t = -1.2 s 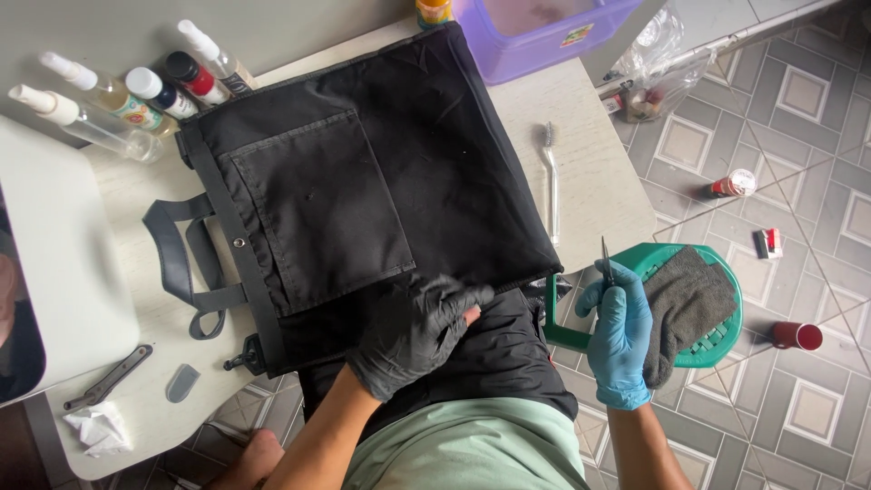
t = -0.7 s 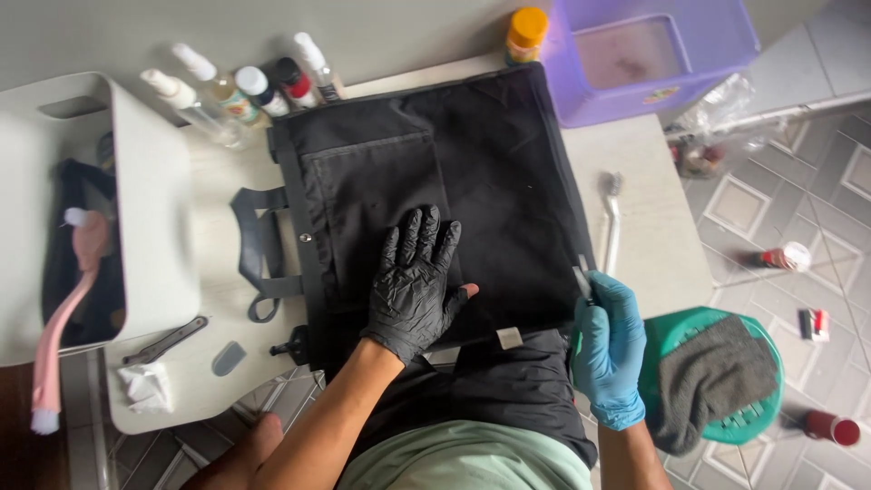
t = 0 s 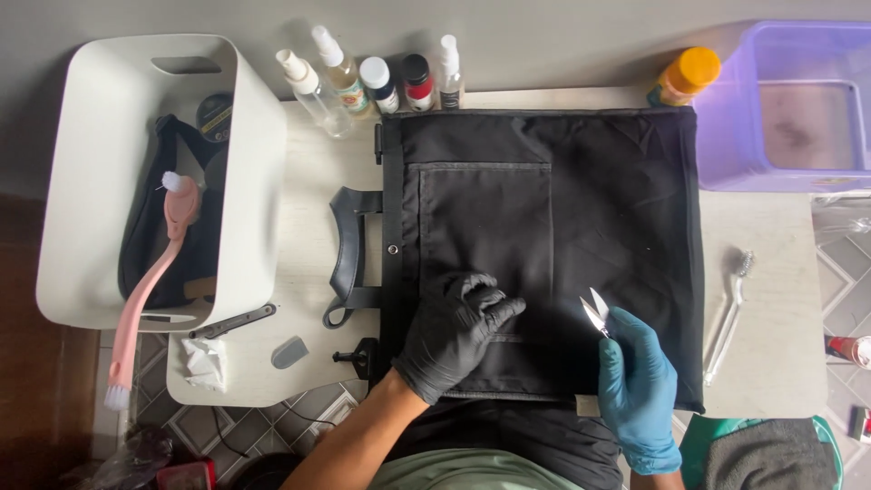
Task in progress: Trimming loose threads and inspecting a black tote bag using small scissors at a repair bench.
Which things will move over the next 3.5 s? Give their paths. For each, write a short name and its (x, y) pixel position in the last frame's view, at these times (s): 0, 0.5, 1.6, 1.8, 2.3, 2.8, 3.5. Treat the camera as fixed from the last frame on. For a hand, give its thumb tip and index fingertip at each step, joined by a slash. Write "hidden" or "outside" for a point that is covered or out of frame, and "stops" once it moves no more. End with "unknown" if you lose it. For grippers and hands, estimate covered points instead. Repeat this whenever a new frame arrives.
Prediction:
left hand: (506, 312)/(522, 302) (505, 341)/(499, 328) (558, 462)/(540, 447) outside/(559, 452) (474, 333)/(444, 272) (384, 441)/(389, 420) (274, 401)/(275, 384)
right hand: (608, 340)/(615, 313) (606, 336)/(611, 311) (597, 346)/(605, 317) stops

